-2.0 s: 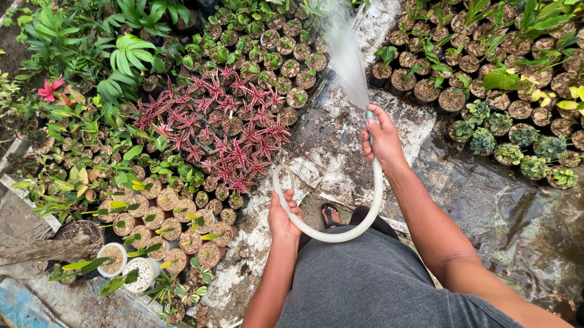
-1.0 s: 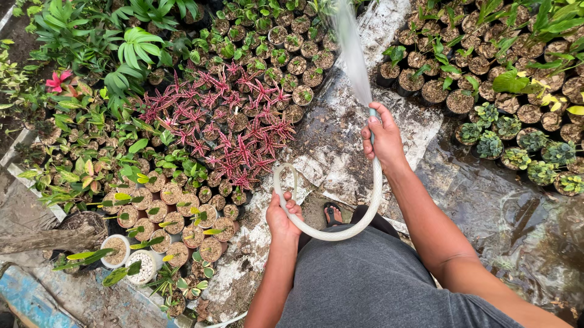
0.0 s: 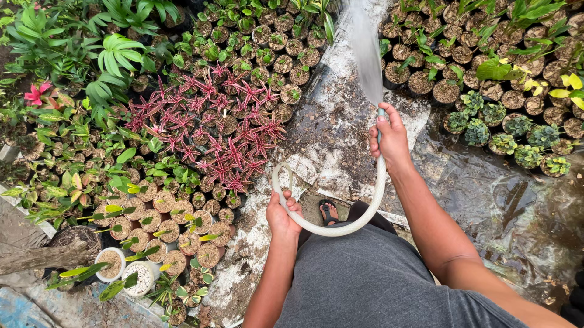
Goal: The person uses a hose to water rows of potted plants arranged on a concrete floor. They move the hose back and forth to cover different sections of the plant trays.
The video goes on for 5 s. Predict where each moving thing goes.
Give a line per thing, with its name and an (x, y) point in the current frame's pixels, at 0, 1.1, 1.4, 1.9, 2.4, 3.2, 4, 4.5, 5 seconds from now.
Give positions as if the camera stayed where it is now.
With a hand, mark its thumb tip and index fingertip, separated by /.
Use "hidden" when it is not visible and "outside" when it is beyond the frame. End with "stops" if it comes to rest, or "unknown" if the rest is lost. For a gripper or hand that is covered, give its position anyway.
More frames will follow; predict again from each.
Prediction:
right hand: (380, 117)/(378, 105) (353, 109)/(347, 98) (345, 109)/(340, 98) (337, 114)/(330, 103) (333, 115)/(327, 103) (342, 118)/(335, 109) (352, 118)/(348, 106) (358, 117)/(354, 105) (360, 120)/(356, 108)

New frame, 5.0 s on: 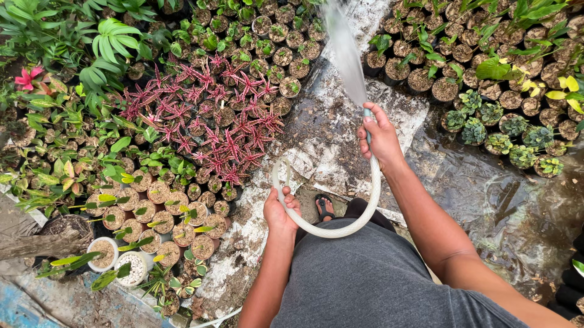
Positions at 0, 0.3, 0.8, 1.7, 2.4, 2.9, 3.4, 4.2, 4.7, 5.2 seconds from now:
right hand: (366, 118)/(363, 106) (366, 122)/(362, 110) (373, 119)/(370, 107) (375, 124)/(374, 111) (384, 124)/(385, 111) (379, 126)/(381, 112) (363, 128)/(361, 116) (370, 120)/(369, 105) (369, 116)/(369, 100) (355, 112)/(353, 98)

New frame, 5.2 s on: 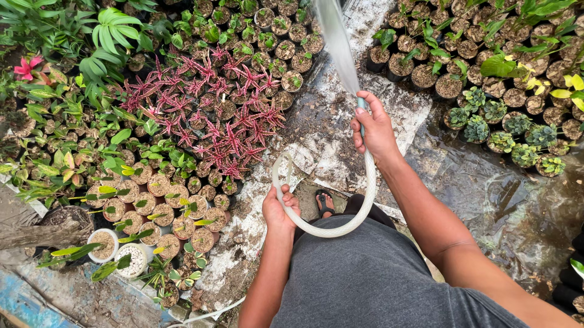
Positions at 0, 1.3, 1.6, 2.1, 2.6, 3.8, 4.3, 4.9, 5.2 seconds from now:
right hand: (358, 109)/(356, 95) (340, 112)/(335, 99) (350, 108)/(347, 94) (355, 110)/(352, 95) (347, 116)/(343, 103) (368, 112)/(365, 97) (363, 117)/(361, 104) (366, 120)/(363, 107) (369, 121)/(367, 107)

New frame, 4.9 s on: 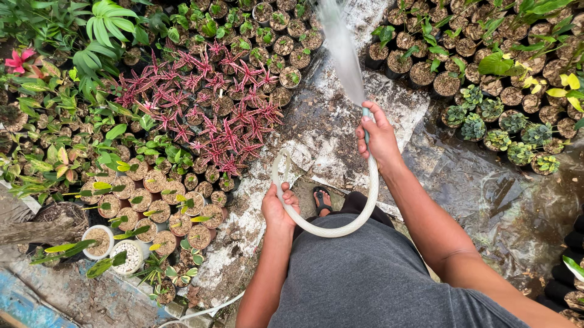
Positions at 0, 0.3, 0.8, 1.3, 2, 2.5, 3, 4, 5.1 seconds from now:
right hand: (364, 118)/(362, 104) (368, 118)/(366, 104) (372, 119)/(370, 105) (378, 118)/(377, 105) (379, 126)/(379, 112) (372, 124)/(372, 110) (359, 122)/(357, 110) (338, 112)/(335, 98) (356, 116)/(355, 102)

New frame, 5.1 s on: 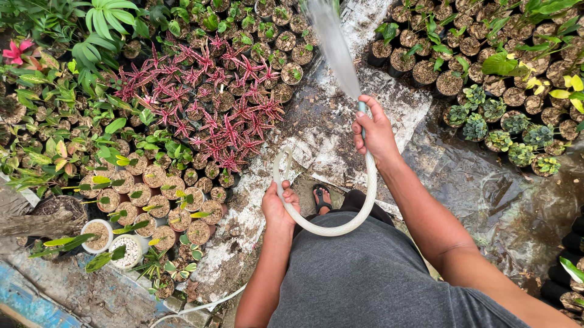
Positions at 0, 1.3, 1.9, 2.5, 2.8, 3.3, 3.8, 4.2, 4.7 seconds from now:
right hand: (358, 112)/(358, 98) (370, 116)/(369, 103) (370, 118)/(368, 104) (381, 121)/(383, 107) (388, 120)/(389, 106) (379, 115)/(380, 99) (370, 111)/(369, 95) (359, 108)/(357, 92) (350, 111)/(348, 95)

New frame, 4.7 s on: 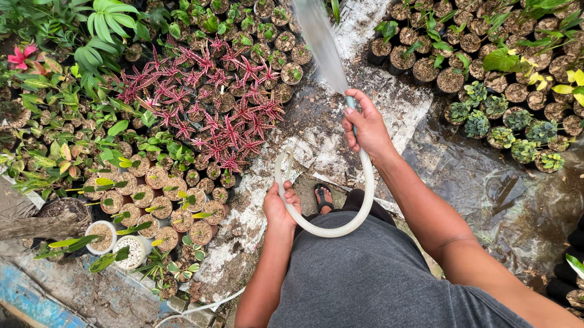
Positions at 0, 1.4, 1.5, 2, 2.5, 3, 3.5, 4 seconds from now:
right hand: (347, 109)/(344, 93) (368, 121)/(365, 109) (369, 122)/(367, 110) (380, 125)/(382, 110) (371, 122)/(370, 108) (363, 122)/(360, 108) (372, 119)/(371, 104) (379, 123)/(380, 108)

